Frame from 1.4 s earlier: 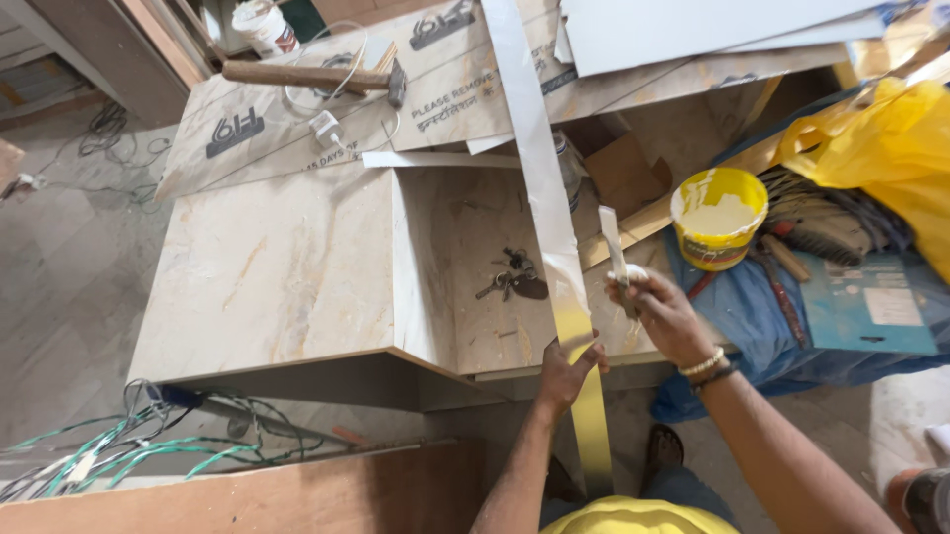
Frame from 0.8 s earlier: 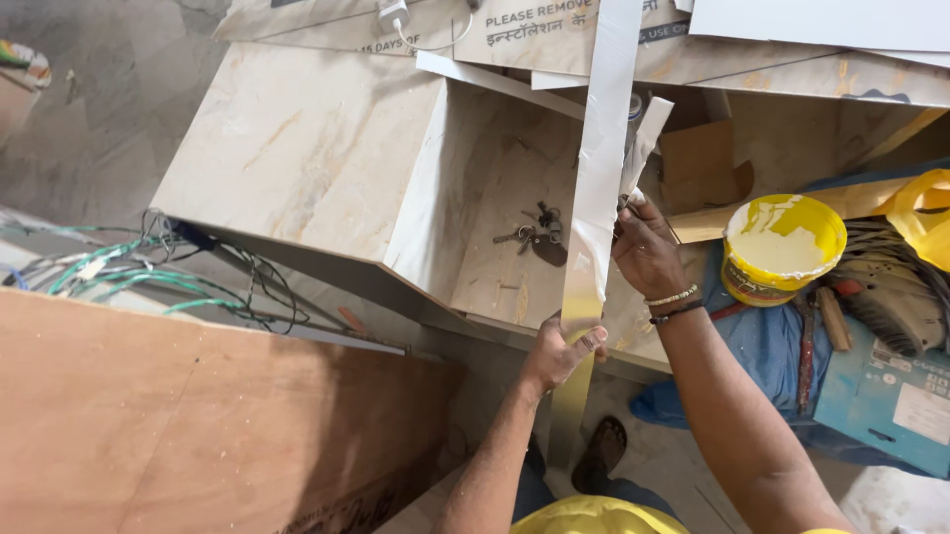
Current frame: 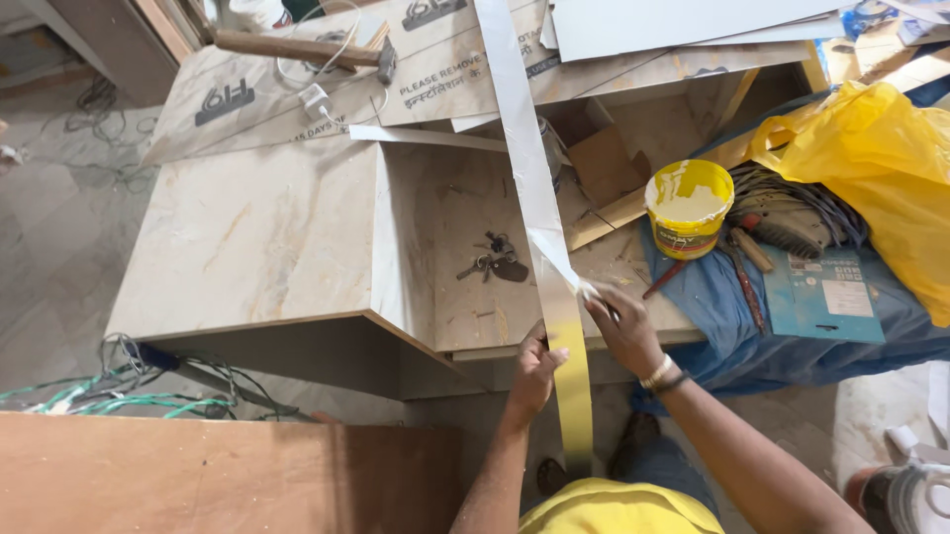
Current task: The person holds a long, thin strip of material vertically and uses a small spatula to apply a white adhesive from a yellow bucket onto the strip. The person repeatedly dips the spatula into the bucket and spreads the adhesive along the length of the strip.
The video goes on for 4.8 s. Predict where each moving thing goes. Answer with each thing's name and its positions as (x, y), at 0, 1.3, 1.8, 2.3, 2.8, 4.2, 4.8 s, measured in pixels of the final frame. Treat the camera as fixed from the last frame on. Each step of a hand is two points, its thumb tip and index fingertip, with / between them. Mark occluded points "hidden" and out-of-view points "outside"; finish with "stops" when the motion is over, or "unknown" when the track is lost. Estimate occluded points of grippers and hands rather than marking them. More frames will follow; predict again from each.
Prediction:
long white and yellow laminate strip: (542, 220) (542, 251) (537, 252) (538, 253) (546, 270) (573, 312) (571, 313)
small flat white spatula: (568, 273) (537, 234) (586, 367) (544, 217) (564, 335) (638, 435) (584, 307)
left hand: (564, 354)/(569, 326) (584, 403)/(582, 396) (573, 407)/(569, 388) (580, 413)/(571, 397) (586, 420)/(577, 396) (630, 476)/(592, 434) (626, 477)/(594, 454)
right hand: (591, 307)/(588, 288) (583, 249)/(569, 234) (613, 389)/(608, 371) (589, 242)/(574, 227) (604, 371)/(592, 351) (672, 461)/(664, 441) (625, 331)/(610, 316)

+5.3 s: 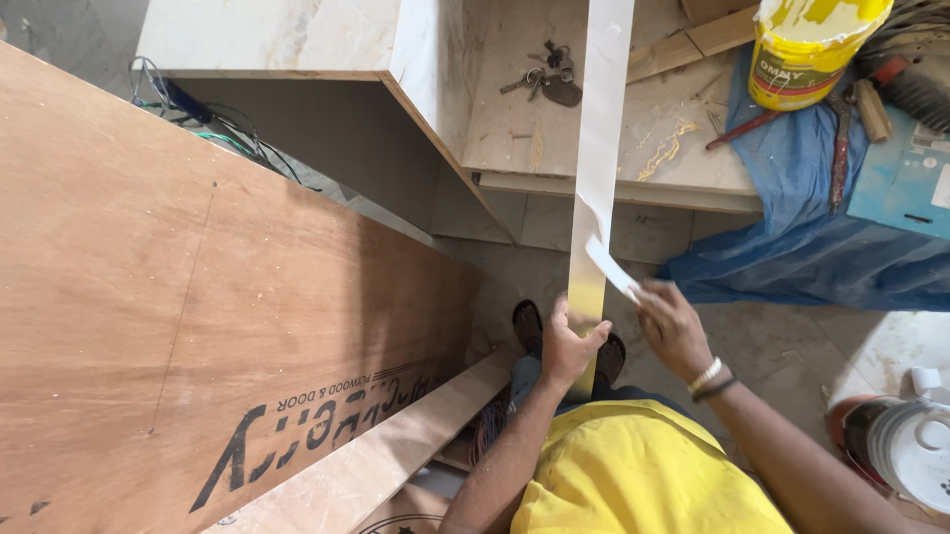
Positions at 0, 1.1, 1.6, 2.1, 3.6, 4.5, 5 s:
long white and yellow laminate strip: (597, 160) (606, 165) (605, 159) (607, 171) (610, 185) stops
small flat white spatula: (619, 277) (603, 220) (652, 193) (601, 214) (640, 282) (587, 208) (595, 255)
left hand: (611, 325)/(587, 299) (618, 322)/(599, 304) (624, 321)/(598, 300) (627, 315)/(604, 296) (625, 315)/(609, 291) (620, 326)/(607, 308) (622, 328)/(605, 308)
right hand: (642, 307)/(634, 288) (642, 258)/(632, 236) (693, 240)/(686, 218) (653, 244)/(635, 220) (671, 309)/(660, 286) (649, 232)/(632, 209) (647, 281)/(633, 258)

